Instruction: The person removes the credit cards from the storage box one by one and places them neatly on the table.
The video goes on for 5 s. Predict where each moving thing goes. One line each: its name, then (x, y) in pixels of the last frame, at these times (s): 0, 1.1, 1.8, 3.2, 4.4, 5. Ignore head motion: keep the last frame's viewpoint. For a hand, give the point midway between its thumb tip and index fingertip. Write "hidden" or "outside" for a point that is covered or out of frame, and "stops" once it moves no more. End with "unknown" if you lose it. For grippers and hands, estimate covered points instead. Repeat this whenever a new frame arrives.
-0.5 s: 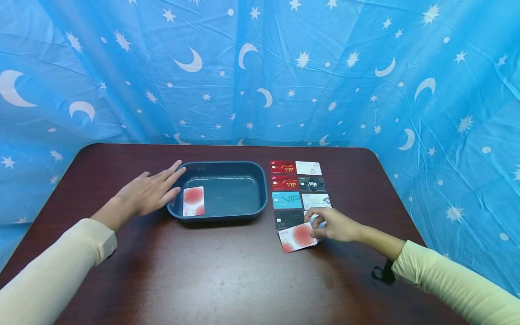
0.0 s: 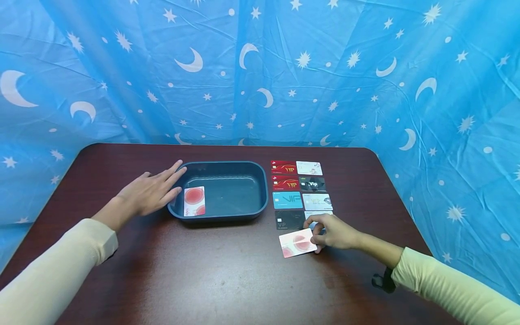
right hand: (301, 237) (302, 238) (269, 190) (208, 183) (188, 191) (187, 193)

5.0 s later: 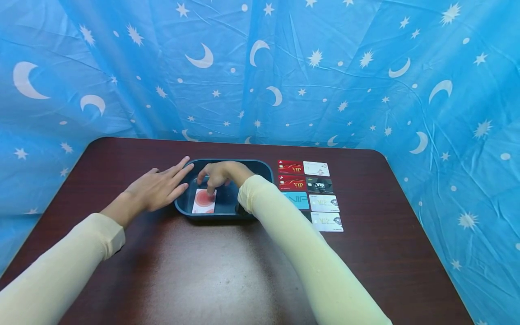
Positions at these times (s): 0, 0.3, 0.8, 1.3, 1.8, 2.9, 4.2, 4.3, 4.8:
white card with red circle pattern: (204, 200) (205, 199) (208, 198) (213, 199) (234, 196) (306, 200) (337, 240) stops
right hand: (194, 190) (196, 188) (199, 187) (206, 189) (230, 186) (310, 193) (342, 235) (342, 235) (341, 240)

